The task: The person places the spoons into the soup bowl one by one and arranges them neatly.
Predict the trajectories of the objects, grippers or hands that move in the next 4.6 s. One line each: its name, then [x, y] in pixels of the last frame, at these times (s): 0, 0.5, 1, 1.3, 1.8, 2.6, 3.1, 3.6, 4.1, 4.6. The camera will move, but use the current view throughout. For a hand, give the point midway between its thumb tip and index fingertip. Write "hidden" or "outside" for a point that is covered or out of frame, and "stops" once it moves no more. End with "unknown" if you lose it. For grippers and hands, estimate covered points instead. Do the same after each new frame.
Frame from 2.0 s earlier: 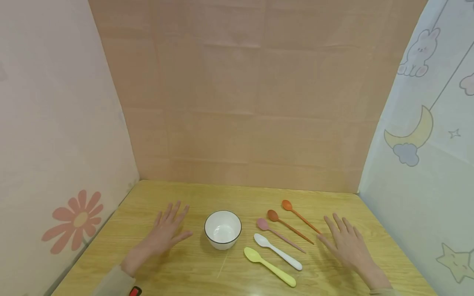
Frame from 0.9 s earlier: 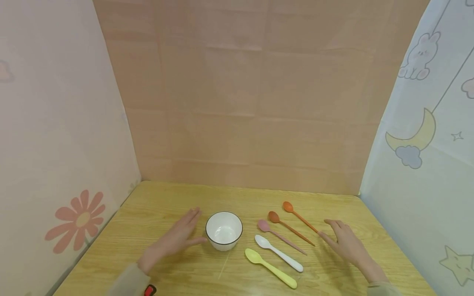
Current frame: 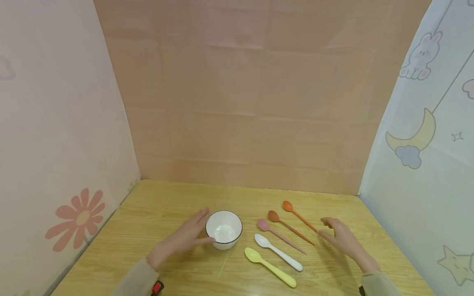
right hand: [325, 229] [324, 228] [319, 227] stops

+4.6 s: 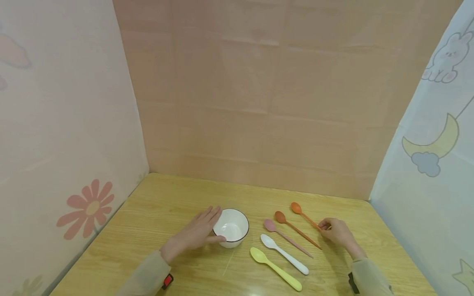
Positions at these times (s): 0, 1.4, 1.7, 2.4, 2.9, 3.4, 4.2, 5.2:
bright orange spoon: [309, 220] [302, 214] [300, 213] [293, 213] [284, 212] [278, 213] [268, 214] [255, 217]
right hand: [326, 233] [321, 227] [318, 226] [312, 225] [304, 224] [299, 223] [287, 222] [274, 224]

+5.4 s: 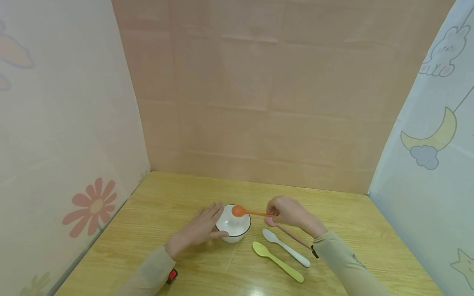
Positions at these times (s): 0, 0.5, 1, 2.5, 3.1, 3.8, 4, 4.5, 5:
bright orange spoon: [255, 213] [252, 220] [248, 223] [243, 226] stops
right hand: [273, 220] [271, 224] [270, 226] [261, 227] [269, 222] [280, 222] [285, 224] [291, 227] [297, 228]

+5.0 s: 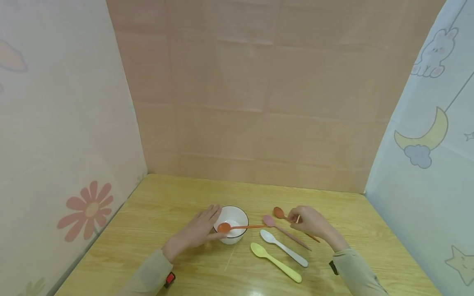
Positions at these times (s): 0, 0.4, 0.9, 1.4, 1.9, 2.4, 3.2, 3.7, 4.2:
right hand: [295, 228] [299, 228] [304, 229] [310, 232] stops

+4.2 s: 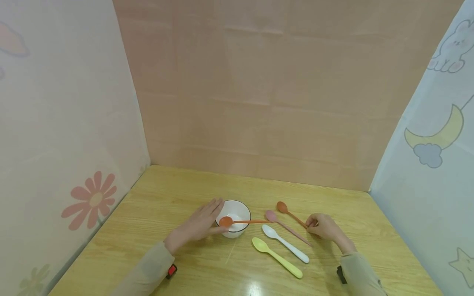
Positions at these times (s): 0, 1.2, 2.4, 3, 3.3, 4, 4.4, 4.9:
reddish-brown spoon: [296, 219] [297, 211] [289, 204] [285, 205] [282, 204] [278, 204] [274, 205] [268, 203]
right hand: [313, 232] [316, 224] [309, 215] [305, 214] [303, 214] [299, 212] [295, 212] [290, 209]

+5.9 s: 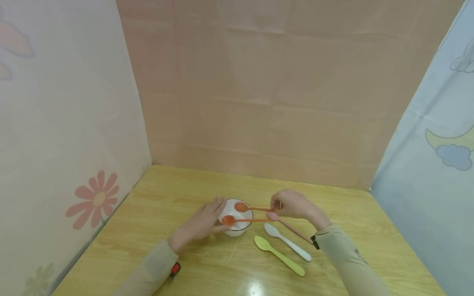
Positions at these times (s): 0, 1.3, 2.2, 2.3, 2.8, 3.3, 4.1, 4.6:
reddish-brown spoon: [258, 209] [250, 214] [247, 220] stops
right hand: [279, 215] [271, 215] [266, 223] [266, 223] [264, 224] [263, 223] [268, 218] [273, 222]

